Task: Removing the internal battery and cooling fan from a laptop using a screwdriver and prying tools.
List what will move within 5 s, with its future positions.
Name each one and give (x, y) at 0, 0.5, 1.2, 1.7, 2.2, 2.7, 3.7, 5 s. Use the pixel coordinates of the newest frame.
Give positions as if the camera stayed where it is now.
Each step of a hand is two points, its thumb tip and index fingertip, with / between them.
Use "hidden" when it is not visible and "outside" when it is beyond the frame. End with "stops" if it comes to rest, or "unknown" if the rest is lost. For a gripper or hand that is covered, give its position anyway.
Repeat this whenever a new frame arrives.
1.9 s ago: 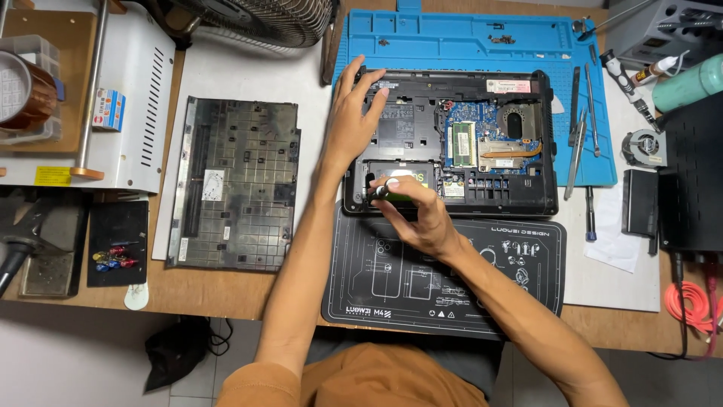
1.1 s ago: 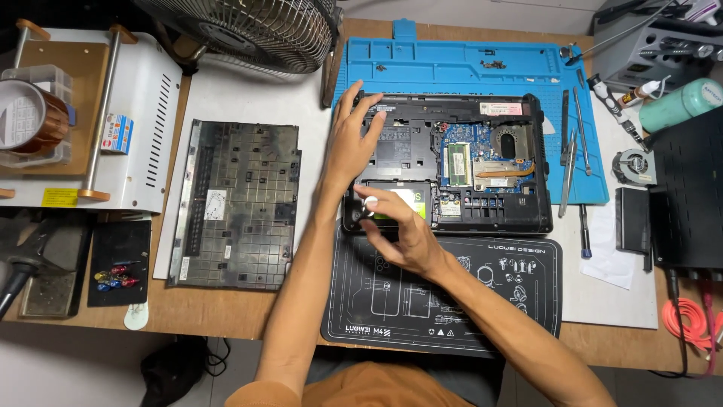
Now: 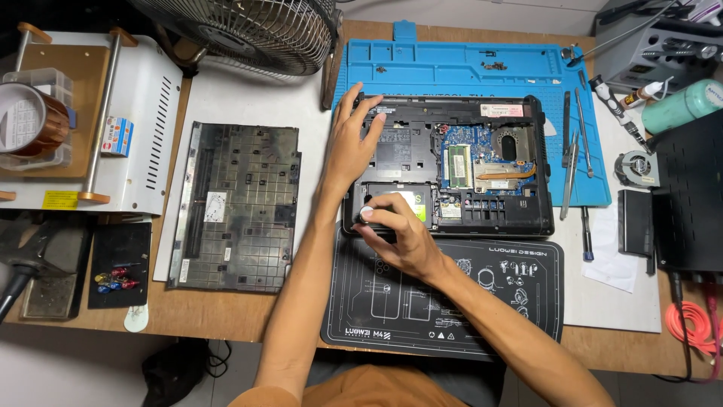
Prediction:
black precision screwdriver with silver cap: (364, 216) (368, 209) (369, 208) (365, 217) (368, 210) (366, 211) (422, 184) (397, 201)
left hand: (381, 115)/(383, 98) (382, 115)/(382, 97) (383, 115)/(383, 98) (382, 115)/(382, 97) (382, 115)/(382, 98) (382, 116)/(383, 98) (397, 153)/(402, 138) (384, 130)/(379, 138)
right hand: (363, 228)/(366, 213) (363, 227)/(365, 208) (364, 223)/(366, 202) (364, 230)/(365, 214) (361, 227)/(365, 205) (360, 227)/(360, 207) (414, 188)/(430, 184) (392, 209)/(400, 187)

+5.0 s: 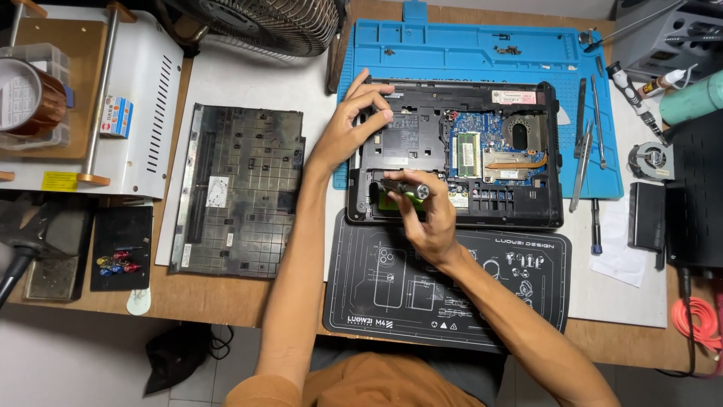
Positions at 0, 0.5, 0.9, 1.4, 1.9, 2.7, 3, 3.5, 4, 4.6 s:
black precision screwdriver with silver cap: (404, 189) (392, 182) (383, 179) (372, 167) (373, 152) (367, 157) (367, 156) (362, 159) stops
left hand: (393, 115)/(387, 124) (395, 117)/(392, 123) (395, 121)/(396, 120) (392, 118)/(393, 119) (381, 104)/(378, 124) (381, 100)/(382, 110) stops
right hand: (399, 197)/(408, 174) (387, 195)/(407, 175) (381, 189)/(396, 174) (369, 181)/(373, 160) (371, 171)/(371, 145) (365, 177)/(363, 149) (367, 175)/(362, 148) (363, 180)/(357, 152) stops

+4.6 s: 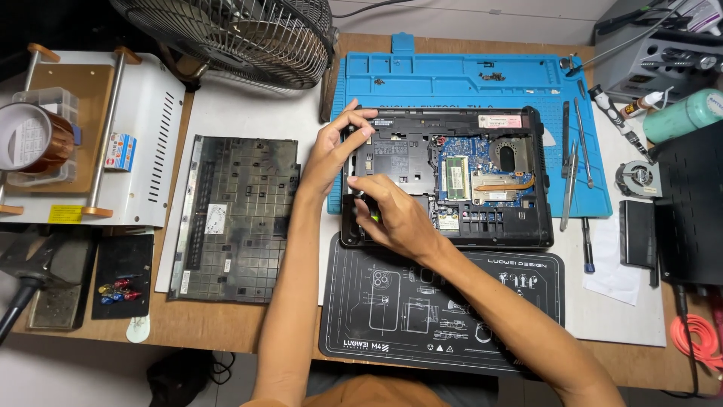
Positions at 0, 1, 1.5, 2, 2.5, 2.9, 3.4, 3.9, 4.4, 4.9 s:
black precision screwdriver with silver cap: (354, 188) (350, 190) (353, 187) (352, 189) (353, 186) (354, 187) (353, 187) (404, 169) (414, 166) (411, 168)
left hand: (371, 130)/(372, 135) (368, 128)/(368, 142) (371, 130)/(373, 141) (371, 131)/(373, 140) (373, 133)/(375, 138) (373, 134)/(376, 137) (373, 134)/(376, 137) (378, 142)/(381, 141) (385, 155)/(390, 152) (384, 152)/(387, 151)
right hand: (359, 204)/(349, 183) (352, 207)/(343, 184) (359, 205)/(349, 183) (356, 206)/(346, 184) (358, 204)/(346, 180) (357, 204)/(352, 179) (357, 204)/(349, 179) (397, 174)/(400, 159) (408, 168)/(412, 160) (404, 170)/(409, 161)

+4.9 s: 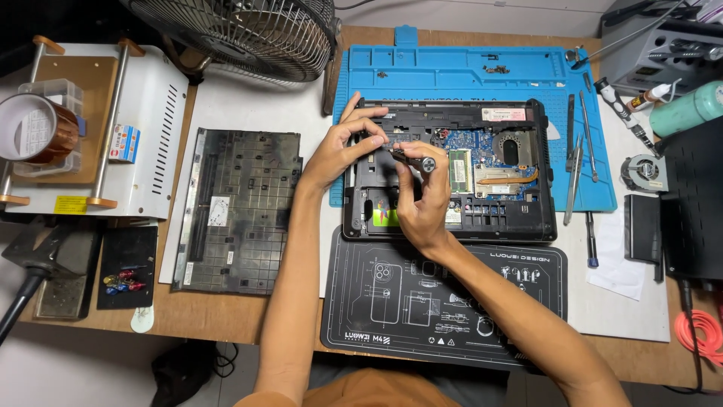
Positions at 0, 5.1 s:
left hand: (385, 144)/(389, 143) (385, 122)/(385, 111)
right hand: (405, 161)/(411, 152) outside

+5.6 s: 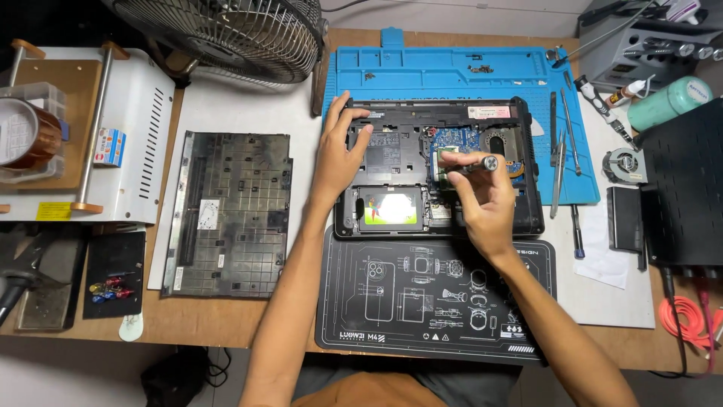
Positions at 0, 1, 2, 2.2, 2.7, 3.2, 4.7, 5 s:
black precision screwdriver with silver cap: (472, 167) (456, 181) (439, 184) (438, 186) (441, 181) (441, 184) (445, 178) (441, 183)
right hand: (450, 173)/(457, 161) (438, 189)/(477, 169) (425, 193)/(444, 176) (424, 193)/(446, 180) (432, 194)/(450, 172) (429, 195)/(451, 174) (435, 191)/(457, 169) (431, 196)/(451, 177)

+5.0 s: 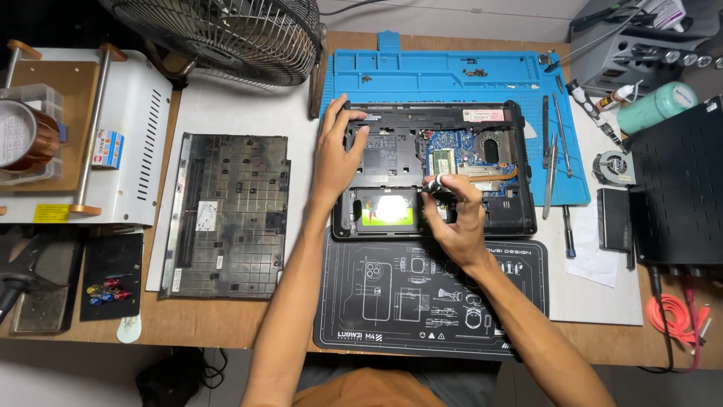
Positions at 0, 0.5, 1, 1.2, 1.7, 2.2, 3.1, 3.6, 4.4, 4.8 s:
left hand: (365, 127)/(365, 117) (365, 127)/(365, 117) (365, 128)/(365, 117) (366, 129)/(366, 118) (398, 157)/(406, 154) (416, 197)/(419, 184) (418, 198)/(417, 190) stops

